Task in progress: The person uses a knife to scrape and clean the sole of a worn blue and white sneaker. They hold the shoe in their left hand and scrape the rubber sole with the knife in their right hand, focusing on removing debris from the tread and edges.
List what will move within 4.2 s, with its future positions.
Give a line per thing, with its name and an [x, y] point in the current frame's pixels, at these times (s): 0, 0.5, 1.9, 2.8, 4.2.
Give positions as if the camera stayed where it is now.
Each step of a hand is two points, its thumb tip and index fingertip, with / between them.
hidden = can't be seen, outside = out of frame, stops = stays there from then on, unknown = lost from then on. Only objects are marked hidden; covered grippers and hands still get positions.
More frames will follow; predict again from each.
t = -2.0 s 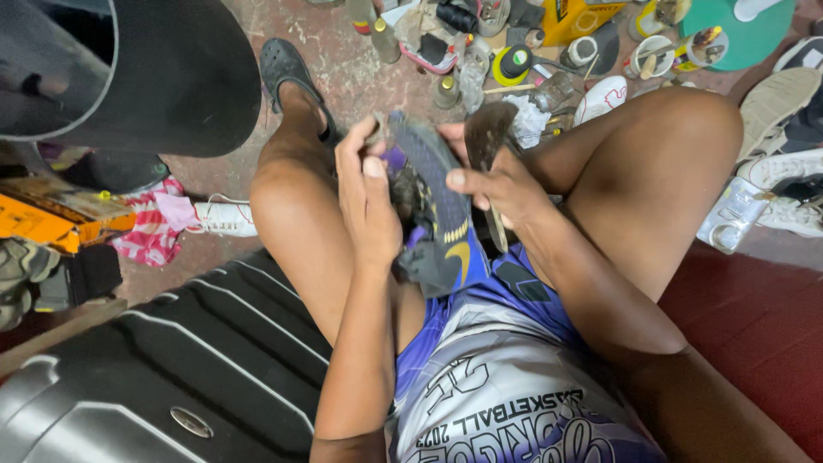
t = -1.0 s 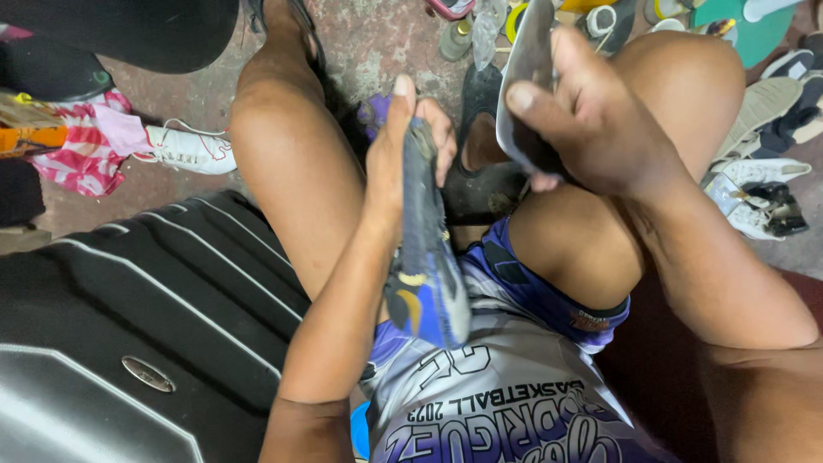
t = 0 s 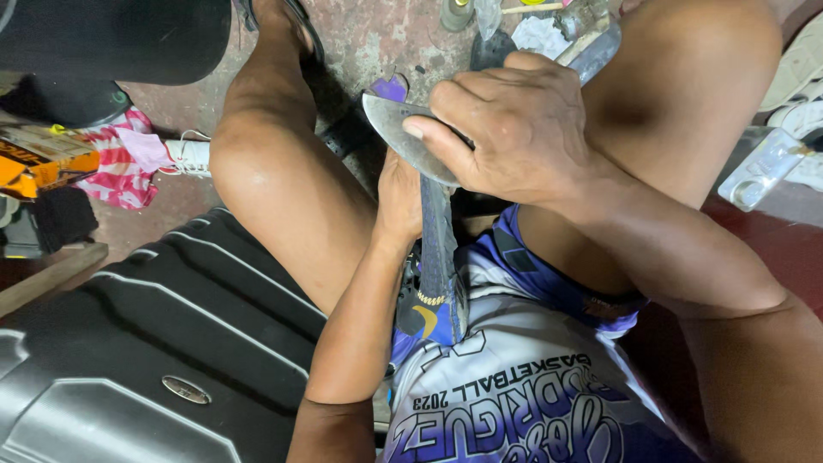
wide curved-blade knife: [444, 135] [451, 141] [455, 148] [455, 174] [450, 151]
left hand: [456, 155]/[439, 129] [407, 131]/[431, 140] [436, 134]/[450, 129] [411, 99]/[428, 157] [442, 121]/[451, 129]
right hand: [412, 128]/[466, 125] [426, 135]/[466, 125] [439, 140]/[462, 130] [445, 170]/[462, 156] [446, 142]/[473, 142]

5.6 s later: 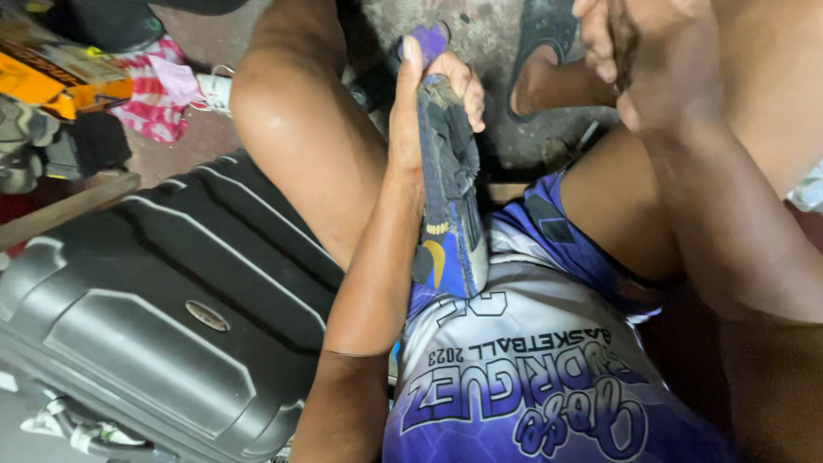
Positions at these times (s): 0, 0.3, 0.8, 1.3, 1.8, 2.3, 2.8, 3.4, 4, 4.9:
blue and black sneaker with gold swoosh: [449, 190] [423, 167] [406, 127] [481, 64] [479, 58] [498, 52] outside [626, 60] hidden hidden
wide curved-blade knife: [622, 45] [568, 54] [481, 69] outside outside outside hidden hidden hidden outside
left hand: [401, 45]/[455, 90] [291, 19]/[358, 50] [167, 31]/outside [5, 136]/[39, 131] outside outside outside/[17, 157] outside/[101, 43] [66, 15]/outside [137, 14]/outside
right hand: outside/[589, 25] [514, 73]/[519, 72] [459, 148]/[466, 80] [528, 66]/outside [523, 57]/[541, 7] [541, 43]/[564, 0] outside [614, 85]/[671, 60] [635, 84]/[650, 64] outside

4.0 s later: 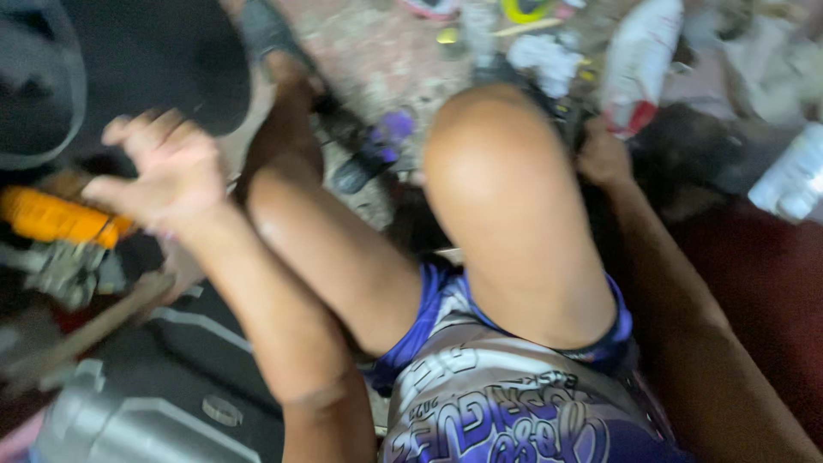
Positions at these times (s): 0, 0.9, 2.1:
wide curved-blade knife: hidden [651, 74] [371, 200]
left hand: [76, 194]/[113, 143] [121, 198]/[169, 144] [300, 128]/[356, 139]
right hand: [573, 137]/[583, 118] [611, 74]/[638, 42] [349, 236]/[345, 191]

